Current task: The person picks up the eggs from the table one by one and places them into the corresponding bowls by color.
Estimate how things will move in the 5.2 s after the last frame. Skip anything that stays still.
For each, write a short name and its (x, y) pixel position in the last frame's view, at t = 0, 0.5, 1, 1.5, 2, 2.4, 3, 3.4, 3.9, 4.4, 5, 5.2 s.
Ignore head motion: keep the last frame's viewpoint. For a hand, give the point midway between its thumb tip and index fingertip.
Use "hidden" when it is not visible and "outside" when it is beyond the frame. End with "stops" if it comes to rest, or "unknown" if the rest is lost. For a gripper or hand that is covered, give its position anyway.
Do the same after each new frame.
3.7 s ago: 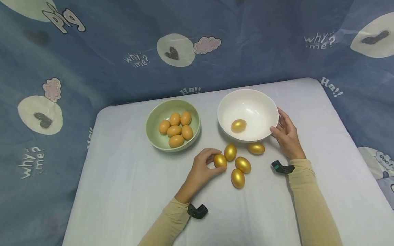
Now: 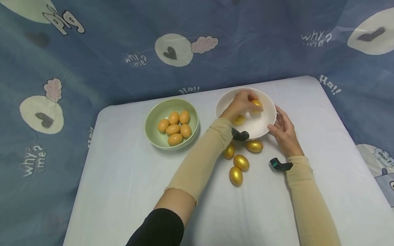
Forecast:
golden egg: (256, 106) (257, 110) (243, 114) stops
golden egg: (236, 176) (236, 176) (236, 176) (236, 176) (236, 176) (236, 176) (235, 177) (236, 176) (236, 176) (236, 176) (233, 167) (233, 160)
left hand: (254, 105) (254, 110) (251, 104) (247, 97) (230, 141) (231, 168) (232, 177) (233, 176) (233, 176) (233, 176) (230, 167) (230, 160)

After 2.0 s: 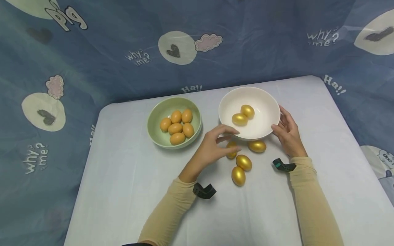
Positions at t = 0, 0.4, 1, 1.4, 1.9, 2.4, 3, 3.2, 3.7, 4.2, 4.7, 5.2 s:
golden egg: (238, 176) (238, 176) (238, 177) (239, 177) (239, 176) (239, 176) (236, 167) (236, 160) (237, 141) (237, 123) (244, 103) (254, 92)
left hand: (233, 141) (234, 168) (235, 177) (236, 177) (236, 176) (235, 176) (233, 167) (233, 160) (233, 141) (232, 123) (240, 103) (252, 93)

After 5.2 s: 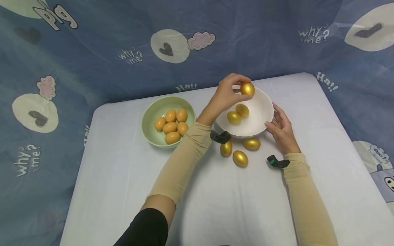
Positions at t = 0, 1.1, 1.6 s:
golden egg: (247, 90) (258, 108) (250, 116)
left hand: (245, 91) (250, 111) (251, 108)

